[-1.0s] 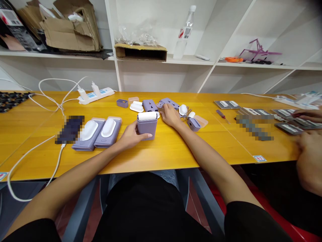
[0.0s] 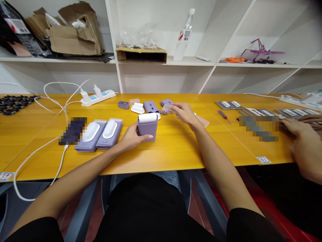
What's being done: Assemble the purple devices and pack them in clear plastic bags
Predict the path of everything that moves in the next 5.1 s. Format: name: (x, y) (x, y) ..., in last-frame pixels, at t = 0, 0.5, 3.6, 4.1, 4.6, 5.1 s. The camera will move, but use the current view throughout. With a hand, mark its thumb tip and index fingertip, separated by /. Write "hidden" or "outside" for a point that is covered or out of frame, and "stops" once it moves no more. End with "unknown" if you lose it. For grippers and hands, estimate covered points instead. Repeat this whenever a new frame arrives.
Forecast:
clear plastic cap: (169, 108) (154, 112) (149, 117) (143, 108) (142, 111) (151, 113)
left hand: (153, 137)/(148, 124) (154, 136)/(149, 124) (154, 137)/(150, 120) (150, 125)/(145, 119) (146, 119)/(145, 123) (150, 129)/(144, 119)
right hand: (171, 108)/(166, 108) (159, 117)/(156, 109) (157, 118)/(175, 125) (155, 109)/(159, 114) (151, 110)/(150, 107) (151, 116)/(149, 113)

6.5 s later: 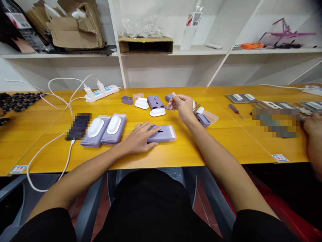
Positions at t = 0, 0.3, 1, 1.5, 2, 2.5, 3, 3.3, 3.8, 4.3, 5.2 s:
purple device body with white roller: (161, 134) (160, 134) (161, 134) (157, 129) (151, 123) (148, 122) (150, 123) (150, 123) (149, 122) (147, 120) (145, 119)
clear plastic cap: (172, 133) (172, 133) (177, 136) (172, 135) (163, 133) (161, 134) (160, 134) (160, 134) (158, 134) (157, 131) (156, 131)
white oval brush attachment: (157, 112) (157, 112) (158, 114) (162, 117) (164, 106) (167, 100) (163, 99) (161, 101) (160, 103) (162, 107) (155, 114)
left hand: (156, 143)/(161, 129) (156, 144)/(160, 127) (157, 148)/(160, 122) (161, 139)/(154, 111) (156, 126)/(143, 103) (152, 120)/(140, 103) (157, 129)/(145, 104) (157, 129)/(145, 104) (156, 128)/(144, 103) (154, 125)/(141, 102) (154, 125)/(140, 101)
right hand: (172, 89)/(172, 101) (157, 114)/(157, 109) (158, 119)/(160, 114) (161, 121)/(161, 111) (164, 113)/(164, 105) (171, 94)/(162, 98) (162, 100)/(160, 98) (161, 103)/(161, 91) (159, 109)/(158, 90) (155, 114)/(156, 91) (151, 124)/(150, 112)

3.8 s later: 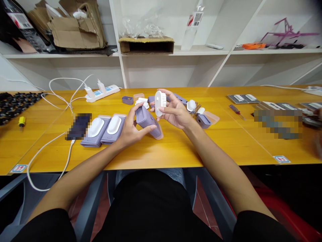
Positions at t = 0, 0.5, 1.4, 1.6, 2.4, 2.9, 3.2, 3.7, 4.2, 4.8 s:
purple device body with white roller: (149, 122) (149, 120) (147, 119) (147, 119) (144, 118) (148, 117) (150, 117) (151, 117) (148, 115) (151, 112)
clear plastic cap: (158, 134) (157, 132) (156, 132) (156, 132) (154, 131) (154, 132) (154, 132) (153, 131) (155, 130) (166, 107)
white oval brush attachment: (160, 104) (163, 108) (155, 114) (154, 115) (150, 114) (150, 114) (149, 113) (150, 115) (150, 113) (148, 105)
left hand: (156, 128)/(144, 103) (154, 126)/(141, 102) (154, 126)/(140, 102) (154, 126)/(140, 101) (152, 125)/(138, 101) (152, 123)/(139, 100) (153, 124)/(139, 101) (152, 122)/(138, 100) (147, 119)/(134, 97) (146, 114)/(137, 107)
right hand: (159, 110)/(159, 91) (155, 114)/(157, 91) (152, 124)/(151, 113) (151, 125)/(150, 115) (150, 120)/(150, 117) (150, 119)/(150, 118) (150, 119)/(151, 118) (150, 120)/(151, 119) (150, 122)/(147, 114) (160, 109)/(159, 101)

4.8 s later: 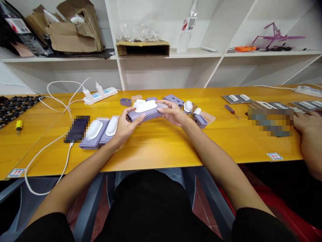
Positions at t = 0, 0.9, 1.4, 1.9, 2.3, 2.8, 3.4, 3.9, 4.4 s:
purple device body with white roller: (147, 114) (142, 128) (130, 127) (126, 130) stops
hollow purple device housing: (153, 103) (153, 103) (153, 103) (152, 104) (155, 101) (136, 116) (139, 120) (135, 120) (135, 120)
left hand: (144, 115)/(135, 109) (146, 134)/(148, 123) (135, 131)/(136, 123) (140, 127)/(138, 119) (142, 122)/(141, 110) (148, 121)/(132, 96) (150, 126)/(136, 105) stops
right hand: (157, 110)/(156, 103) (145, 122)/(141, 119) (157, 111)/(153, 110) (159, 114)/(153, 109) (167, 101)/(160, 96) (145, 123)/(137, 116) (158, 115)/(152, 101) (176, 95)/(172, 89) (197, 107)/(192, 106)

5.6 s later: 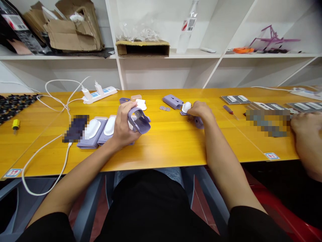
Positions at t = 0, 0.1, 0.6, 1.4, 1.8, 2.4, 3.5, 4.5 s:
hollow purple device housing: (139, 121) (139, 122) (156, 138) stops
metal coil spring: hidden hidden (192, 110) (167, 105) (156, 118) (154, 115) (142, 125) (138, 116)
small purple oval holder: (198, 122) (198, 122) (198, 122) (198, 122) (198, 122) (202, 122) (157, 116) (155, 112)
left hand: (149, 126)/(138, 104) (149, 126)/(138, 104) (151, 143)/(164, 123) (159, 138)/(159, 118) (150, 126)/(151, 120) (146, 121)/(146, 117) (152, 126)/(143, 130) (143, 117)/(138, 109)
right hand: (189, 113)/(192, 109) (188, 113)/(192, 110) (193, 104)/(196, 100) (171, 99)/(175, 97) (159, 116)/(156, 114) (194, 117)/(198, 114) (155, 107)/(152, 107) (154, 105)/(153, 105)

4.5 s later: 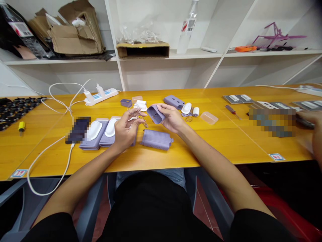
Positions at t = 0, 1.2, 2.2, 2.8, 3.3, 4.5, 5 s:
metal coil spring: (138, 118) (138, 124) (140, 125) (140, 126) (139, 123) (165, 98) hidden
small purple oval holder: (155, 114) (154, 115) (152, 116) (152, 116) (152, 118) (158, 115) (164, 121)
left hand: (143, 119)/(138, 110) (147, 123)/(139, 122) (148, 124)/(141, 126) (147, 124)/(141, 126) (149, 124)/(141, 123) (154, 132)/(153, 122) (155, 132)/(155, 126)
right hand: (154, 106)/(153, 106) (153, 107)/(153, 108) (153, 110)/(150, 108) (154, 110)/(150, 107) (152, 110)/(149, 109) (156, 108)/(156, 109) (169, 99)/(164, 103)

